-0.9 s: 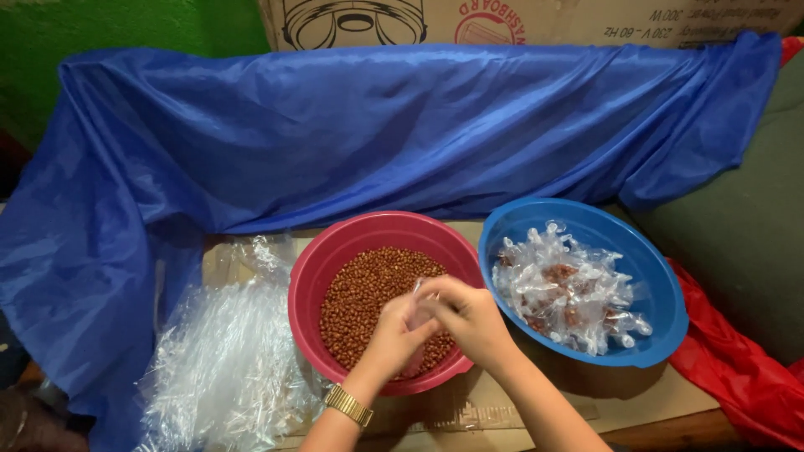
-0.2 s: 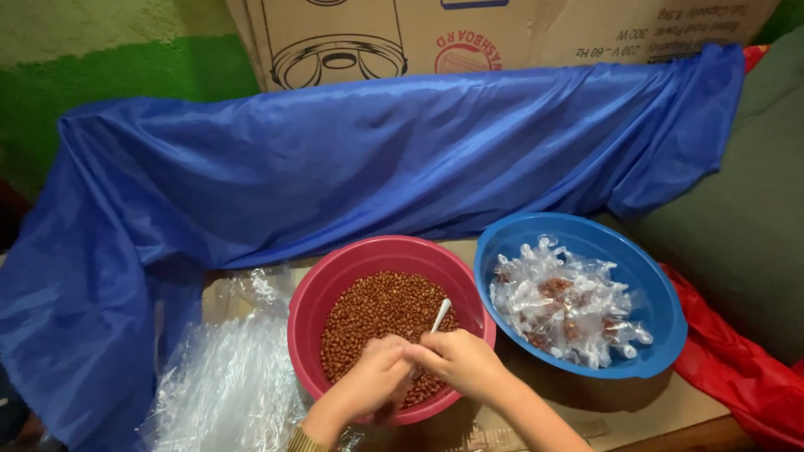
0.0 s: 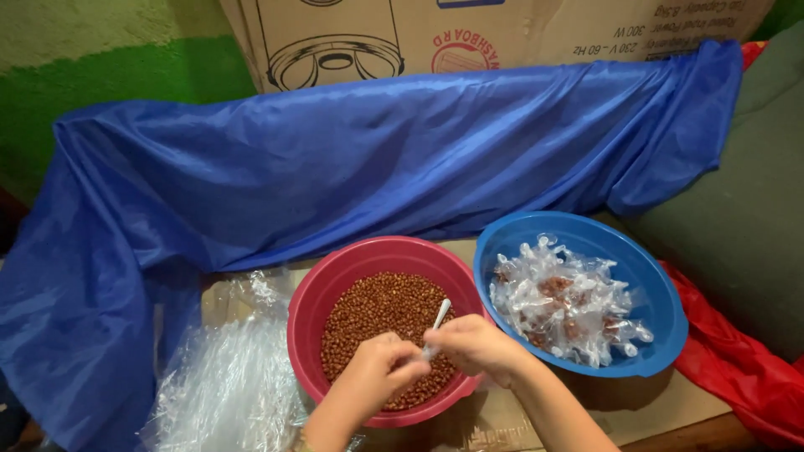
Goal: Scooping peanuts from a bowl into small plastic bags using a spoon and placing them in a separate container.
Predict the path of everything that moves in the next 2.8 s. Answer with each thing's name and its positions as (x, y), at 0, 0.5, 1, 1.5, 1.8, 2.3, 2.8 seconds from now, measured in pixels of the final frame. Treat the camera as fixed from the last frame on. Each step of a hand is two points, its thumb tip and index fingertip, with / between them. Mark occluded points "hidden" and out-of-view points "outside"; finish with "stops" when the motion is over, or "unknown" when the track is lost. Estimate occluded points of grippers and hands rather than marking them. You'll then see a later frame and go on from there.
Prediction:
small clear plastic bag of peanuts: (425, 357) (434, 401) (407, 375) (408, 347) (411, 344) (423, 339) (417, 346)
left hand: (428, 368)/(427, 371) (435, 391)/(436, 387) (412, 334)/(418, 323) (401, 326)/(414, 325) (408, 322)/(419, 323) (420, 325)/(428, 327) (411, 328)/(422, 324)
right hand: (422, 336)/(431, 357) (420, 380)/(414, 382) (415, 325)/(422, 333) (397, 342)/(410, 337) (405, 337)/(414, 345) (418, 327)/(431, 332) (420, 327)/(422, 335)

